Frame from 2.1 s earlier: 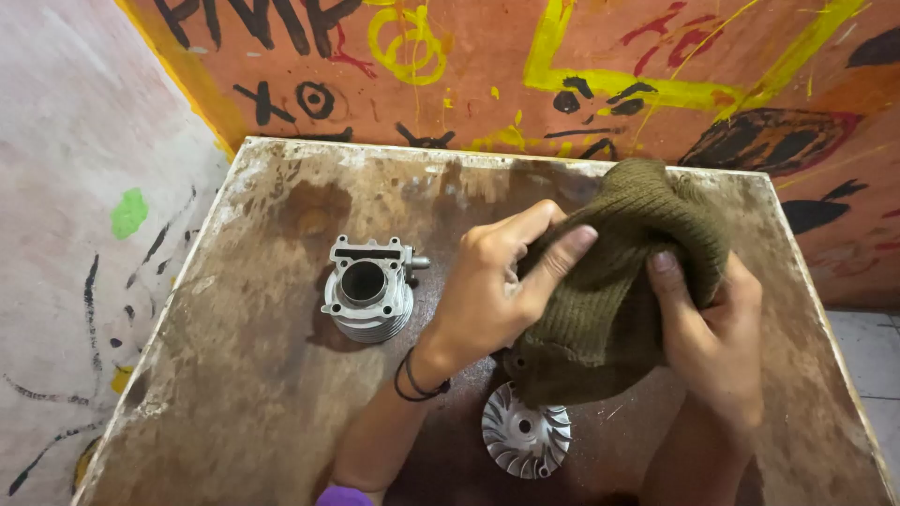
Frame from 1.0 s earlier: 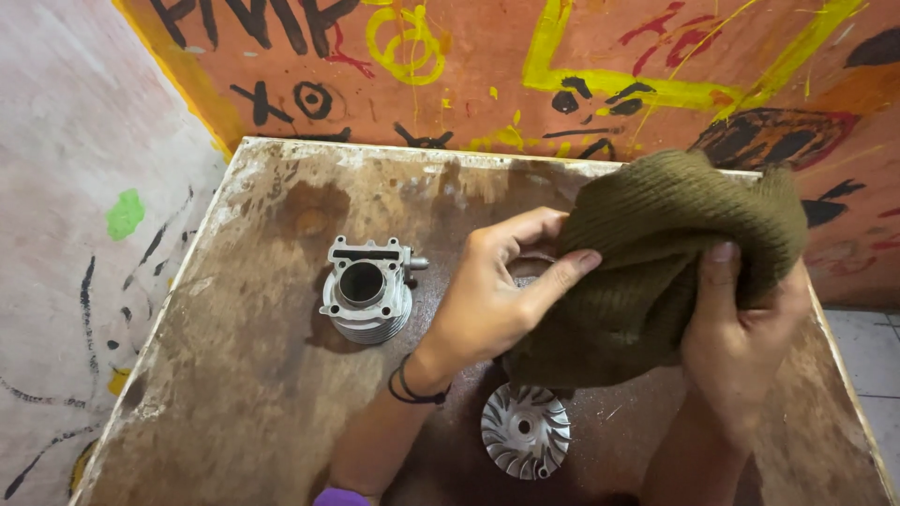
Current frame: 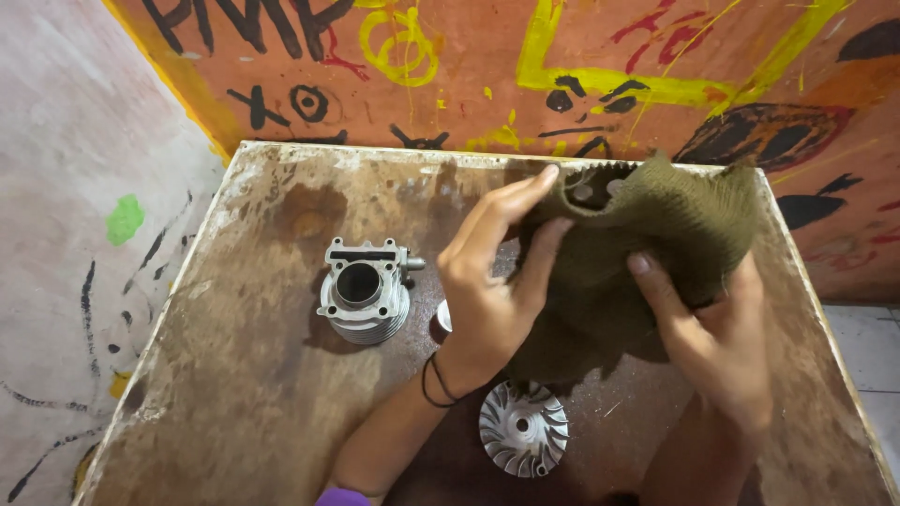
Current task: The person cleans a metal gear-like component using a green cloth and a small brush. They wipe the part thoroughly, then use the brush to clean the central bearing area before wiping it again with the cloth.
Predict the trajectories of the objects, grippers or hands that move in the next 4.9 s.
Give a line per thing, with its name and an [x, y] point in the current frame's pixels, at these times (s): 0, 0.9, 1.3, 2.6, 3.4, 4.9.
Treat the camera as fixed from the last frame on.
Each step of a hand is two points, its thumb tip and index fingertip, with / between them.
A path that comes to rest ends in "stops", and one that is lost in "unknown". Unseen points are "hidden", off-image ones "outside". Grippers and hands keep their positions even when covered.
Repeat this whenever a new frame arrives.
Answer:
olive green knitted cloth: [640, 260] [667, 293] [612, 266] [568, 298] [649, 268] [570, 301]
large perforated metal gear: [598, 190] [611, 228] [542, 221] [504, 219] [559, 267] [544, 246]
left hand: [561, 220]/[553, 176] [580, 230]/[597, 201] [500, 199]/[527, 183] [450, 196]/[487, 173] [570, 232]/[565, 234] [516, 215]/[514, 225]
right hand: [636, 258]/[664, 194] [677, 268]/[694, 226] [593, 283]/[591, 260] [573, 311]/[573, 259] [639, 249]/[654, 223] [563, 303]/[563, 270]

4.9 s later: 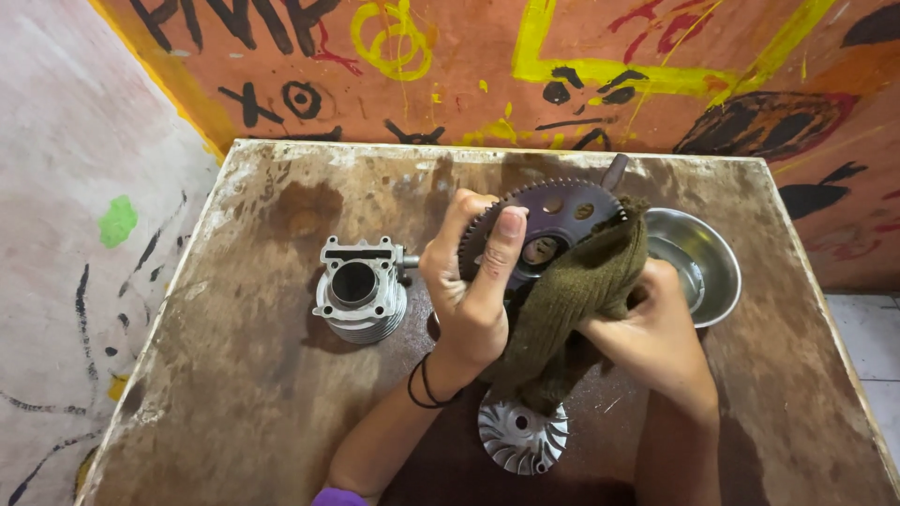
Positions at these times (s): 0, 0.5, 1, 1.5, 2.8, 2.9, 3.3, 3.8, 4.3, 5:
olive green knitted cloth: [570, 302] [598, 282] [607, 283] [603, 279] [571, 298] [566, 290] [639, 266] [681, 281] [654, 296] [649, 283]
large perforated metal gear: [543, 246] [580, 243] [576, 240] [580, 237] [531, 237] [542, 226] [660, 176] [753, 171] [647, 212] [581, 232]
left hand: [512, 215]/[511, 226] [567, 258]/[573, 237] [553, 236]/[565, 231] [563, 242]/[568, 232] [470, 190]/[504, 191] [475, 186]/[524, 180] [612, 300]/[532, 148] [536, 268]/[551, 248] [535, 241]/[484, 188] [575, 245]/[515, 199]
right hand: [563, 304]/[563, 270] [575, 261]/[579, 250] [603, 269]/[593, 247] [590, 266]/[591, 239] [568, 315]/[563, 277] [591, 285]/[603, 251] [685, 255]/[719, 211] [731, 254]/[765, 211] [661, 278]/[690, 228] [651, 297]/[646, 261]

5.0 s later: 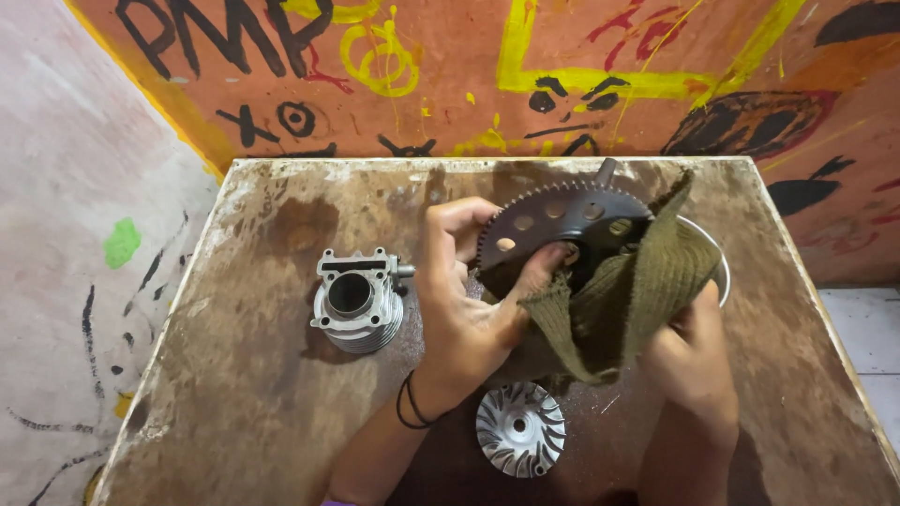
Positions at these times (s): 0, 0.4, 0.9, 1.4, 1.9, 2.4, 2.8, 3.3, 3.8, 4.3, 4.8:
olive green knitted cloth: [633, 288] [631, 290] [626, 292] [614, 322] [592, 305] [573, 298] [620, 296] [681, 294] [623, 293] [611, 280] [604, 296]
large perforated metal gear: [565, 242] [561, 244] [551, 258] [550, 269] [531, 266] [527, 268] [561, 254] [747, 193] [642, 214] [607, 212] [585, 228]
left hand: [555, 254]/[497, 213] [547, 254]/[508, 197] [534, 262]/[502, 215] [485, 268]/[557, 199] [475, 223]/[537, 193] [477, 231]/[527, 210] [501, 248]/[523, 185] [544, 335]/[543, 232] [532, 261]/[523, 195] [524, 274]/[479, 192] [518, 260]/[489, 223]
right hand: [640, 302]/[632, 267] [636, 304]/[634, 259] [631, 314]/[634, 249] [628, 321]/[650, 258] [596, 304]/[616, 258] [563, 345]/[569, 262] [630, 305]/[658, 260] [724, 257]/[787, 234] [670, 284]/[728, 259] [660, 282]/[710, 245] [644, 292]/[649, 271]

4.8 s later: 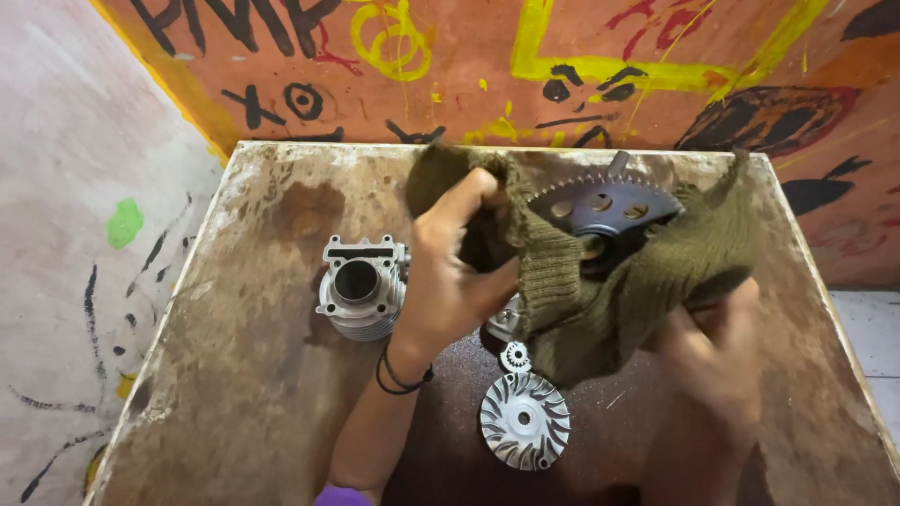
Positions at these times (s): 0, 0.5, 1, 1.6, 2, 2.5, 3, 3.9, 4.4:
olive green knitted cloth: [619, 288] [627, 282] [647, 293] [608, 290] [609, 283] [581, 283] [606, 292] [642, 290] [628, 293]
large perforated metal gear: [602, 218] [610, 226] [620, 274] [588, 236] [595, 241] [565, 251] [587, 253] [646, 239] [631, 250]
left hand: [533, 248]/[505, 209] [560, 265]/[553, 242] [585, 300]/[576, 272] [557, 260]/[534, 224] [557, 259]/[554, 230] [518, 231]/[493, 245] [486, 214]/[504, 178] [570, 252]/[560, 217] [546, 231]/[551, 241]
right hand: [658, 285]/[664, 264] [679, 263]/[673, 253] [665, 248]/[656, 228] [649, 298]/[640, 258] [642, 297]/[633, 277] [611, 297]/[607, 287] [649, 299]/[646, 289] [678, 263]/[686, 235] [658, 286]/[652, 280]

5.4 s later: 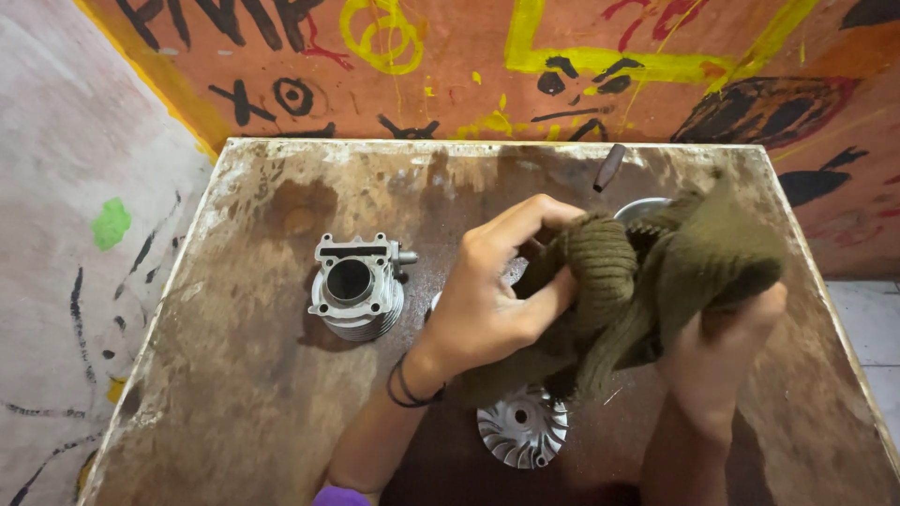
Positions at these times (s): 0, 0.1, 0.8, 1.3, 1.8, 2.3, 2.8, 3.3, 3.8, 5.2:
olive green knitted cloth: [640, 288] [657, 283] [717, 279] [609, 267] [600, 274] [528, 291] [652, 263] [589, 257] [550, 300] [550, 286]
large perforated metal gear: [644, 236] [654, 233] [719, 217] [564, 220] [534, 222] [489, 179] [528, 201] [534, 197] [541, 208] [539, 203]
left hand: [578, 272]/[582, 229] [572, 273]/[582, 220] [622, 386]/[588, 362] [511, 199]/[534, 186] [458, 185]/[521, 164] [400, 171]/[459, 97] [449, 175]/[519, 118] [443, 171]/[525, 116] [461, 172]/[548, 126] [456, 176]/[539, 138]
right hand: [682, 273]/[727, 259] [703, 261]/[764, 248] [801, 238]/[799, 194] [578, 288]/[628, 216] [604, 276]/[605, 255] [547, 303]/[531, 235] [687, 196]/[719, 172] [576, 270]/[580, 235] [571, 315]/[566, 282] [565, 321]/[543, 257]

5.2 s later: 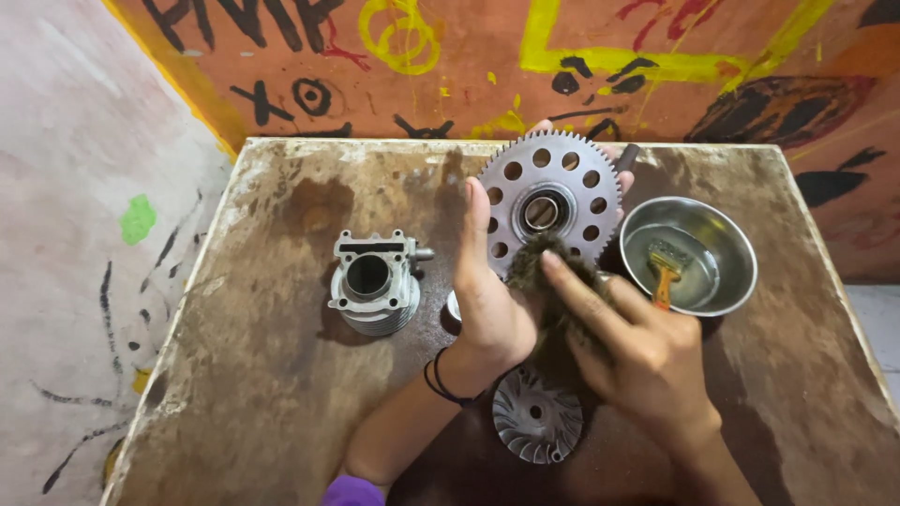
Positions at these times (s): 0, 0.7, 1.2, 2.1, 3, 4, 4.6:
olive green knitted cloth: [555, 288] [561, 313] [578, 304] [591, 313] [602, 295] [609, 299] [572, 314]
large perforated metal gear: [543, 208] [537, 211] [542, 213] [554, 216] [537, 211] [554, 223] [532, 212]
left hand: [462, 184]/[542, 147] [456, 179]/[546, 134] [464, 178]/[573, 150] [455, 175]/[585, 157] [453, 189]/[533, 126] [475, 193]/[571, 133] [458, 189]/[537, 127]
right hand: [572, 322]/[547, 260] [574, 321]/[544, 270] [594, 297]/[562, 248] [595, 297]/[590, 247] [602, 289]/[593, 221] [596, 271]/[619, 259] [567, 333]/[564, 281]

